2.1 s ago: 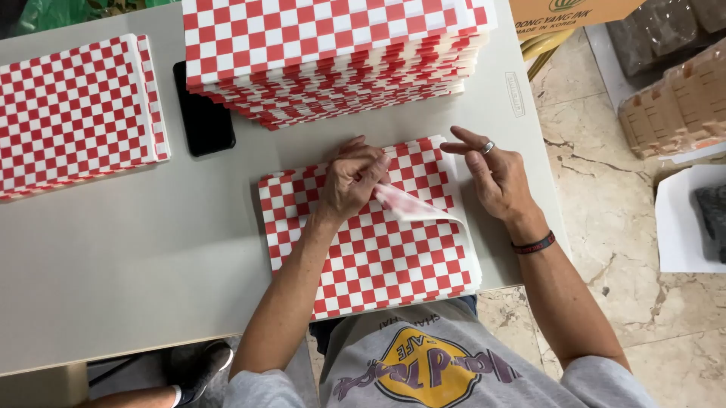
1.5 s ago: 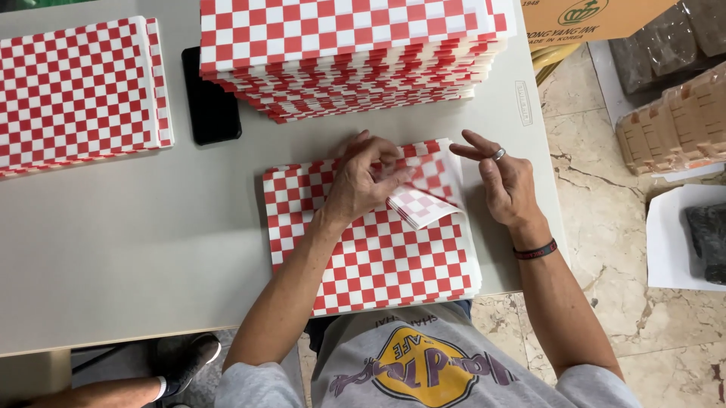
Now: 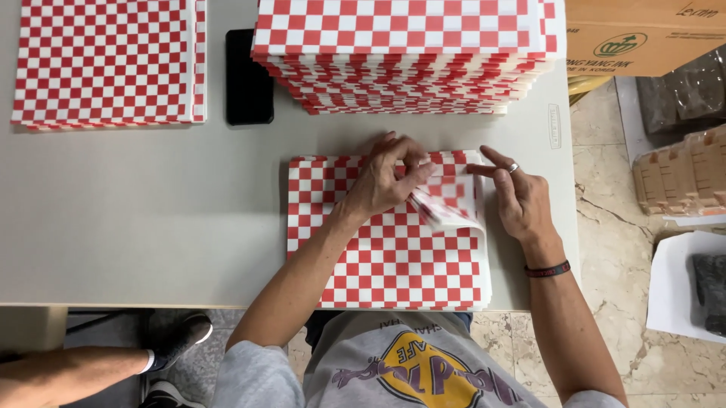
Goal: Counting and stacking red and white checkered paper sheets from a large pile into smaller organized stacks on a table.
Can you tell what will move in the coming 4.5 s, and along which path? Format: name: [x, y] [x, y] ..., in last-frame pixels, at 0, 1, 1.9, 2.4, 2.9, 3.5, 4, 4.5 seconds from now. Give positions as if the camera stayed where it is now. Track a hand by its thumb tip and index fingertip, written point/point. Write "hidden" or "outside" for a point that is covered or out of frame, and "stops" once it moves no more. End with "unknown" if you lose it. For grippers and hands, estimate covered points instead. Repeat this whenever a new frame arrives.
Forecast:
left hand: [436, 170]/[423, 168] [433, 167]/[413, 177] [437, 166]/[415, 180] [436, 162]/[420, 176] [434, 162]/[420, 176] [431, 157]/[420, 163] [437, 174]/[418, 179] [440, 170]/[417, 179]
right hand: [503, 174]/[483, 149] [493, 174]/[474, 145] [504, 178]/[480, 150] [463, 196]/[468, 206] [455, 198]/[470, 208] [499, 173]/[501, 169] [482, 182]/[464, 162] [484, 178]/[469, 154]

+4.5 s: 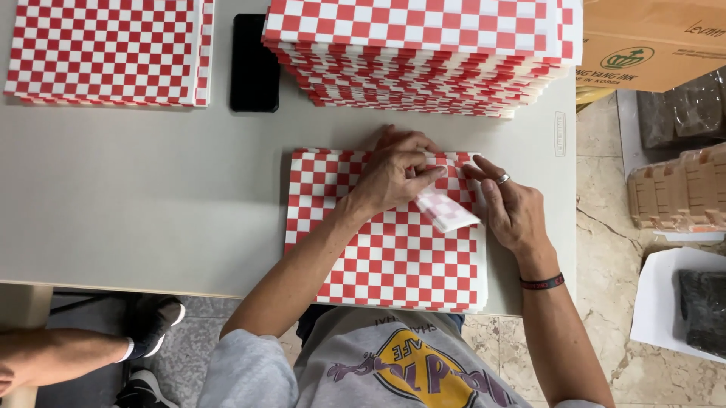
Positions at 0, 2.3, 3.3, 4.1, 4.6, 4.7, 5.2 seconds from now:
thin stack of red and white checkered paper sheets: [385, 232] [405, 216] [408, 225] [392, 236] [393, 238] [399, 238] [390, 242]
left hand: [444, 171]/[420, 179] [453, 171]/[457, 155] [447, 173]/[446, 165] [446, 166]/[429, 178] [323, 202]/[291, 165] [342, 233]/[307, 195] [290, 200]/[295, 175]
right hand: [488, 182]/[474, 157] [461, 160]/[450, 144] [502, 175]/[487, 158] [533, 188]/[521, 142] [480, 187]/[480, 181] [484, 200]/[475, 198] [500, 204]/[498, 197]

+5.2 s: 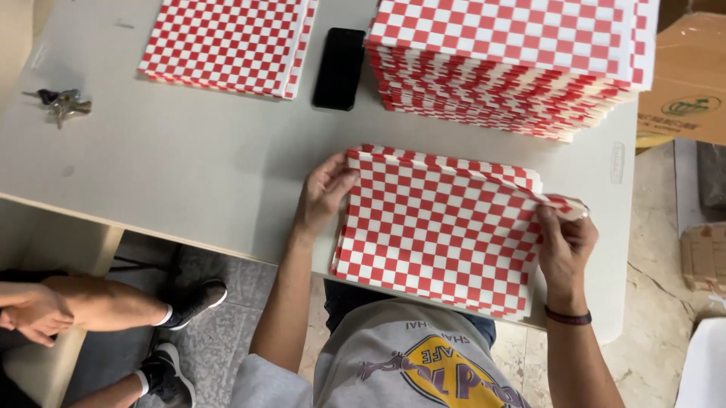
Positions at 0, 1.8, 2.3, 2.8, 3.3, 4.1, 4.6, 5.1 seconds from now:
thin stack of red and white checkered paper sheets: [437, 230] [455, 210] [435, 229] [443, 221] [441, 221] stops
left hand: [354, 178]/[361, 158] [508, 184]/[520, 160] [476, 192]/[491, 181] [501, 171]/[477, 181] [506, 176]/[497, 158] [499, 177]/[473, 183] stops
right hand: [546, 210]/[544, 204] [532, 169]/[521, 160] [564, 177]/[543, 167] [560, 182]/[546, 163] [565, 182]/[549, 161] [554, 186]/[534, 162] [566, 185]/[546, 159] [565, 184]/[547, 158]

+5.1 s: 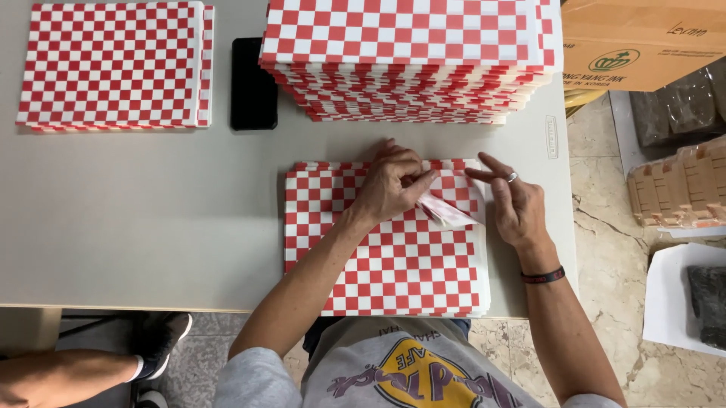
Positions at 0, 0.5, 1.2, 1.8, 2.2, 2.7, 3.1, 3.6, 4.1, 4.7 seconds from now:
thin stack of red and white checkered paper sheets: [385, 240] [384, 240] [390, 232] [395, 225] [400, 227] [399, 228] [393, 236] stops

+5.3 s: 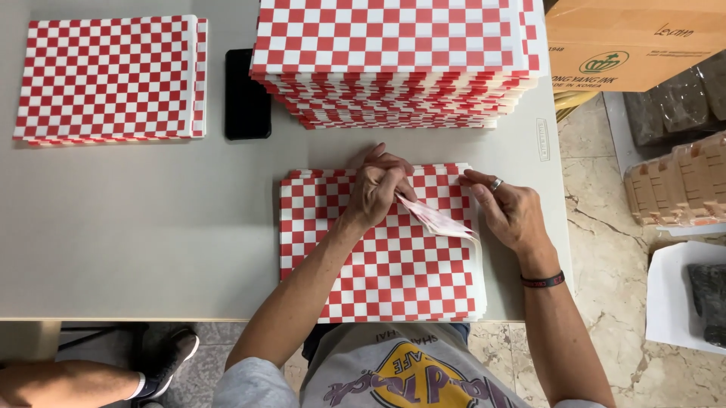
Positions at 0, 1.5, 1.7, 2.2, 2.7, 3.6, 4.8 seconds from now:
thin stack of red and white checkered paper sheets: [381, 247] [397, 236] [383, 241] [391, 243] [390, 256] [389, 246] [385, 248]
left hand: [403, 165]/[415, 198] [437, 182]/[441, 175] [421, 180]/[418, 196] [431, 186]/[428, 178] [428, 184]/[425, 186] [430, 186]/[426, 186] [426, 180]/[426, 184]
right hand: [474, 186]/[462, 172] [481, 197]/[470, 179] [495, 181]/[475, 165] [477, 196]/[459, 181] [489, 182]/[476, 166] [481, 188]/[463, 174] [477, 193]/[463, 173]

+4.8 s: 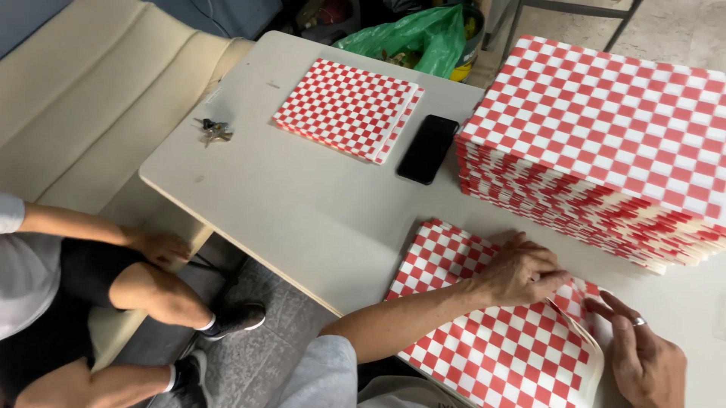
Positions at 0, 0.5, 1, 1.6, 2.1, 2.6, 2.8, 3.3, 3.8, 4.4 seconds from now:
left hand: [568, 280]/[563, 284] [569, 282]/[545, 294] [567, 278]/[542, 295] [567, 286]/[546, 296] [567, 277]/[549, 290] [563, 278]/[542, 292] [562, 280]/[538, 295] [562, 282]/[542, 292] stops
right hand: [619, 320]/[607, 295] [623, 321]/[606, 291] [641, 322]/[623, 295] [637, 323]/[617, 296] [657, 330]/[637, 298] [657, 334]/[639, 297] [647, 326]/[625, 296] [644, 324]/[625, 292] [641, 323]/[624, 293] [629, 320]/[609, 290]

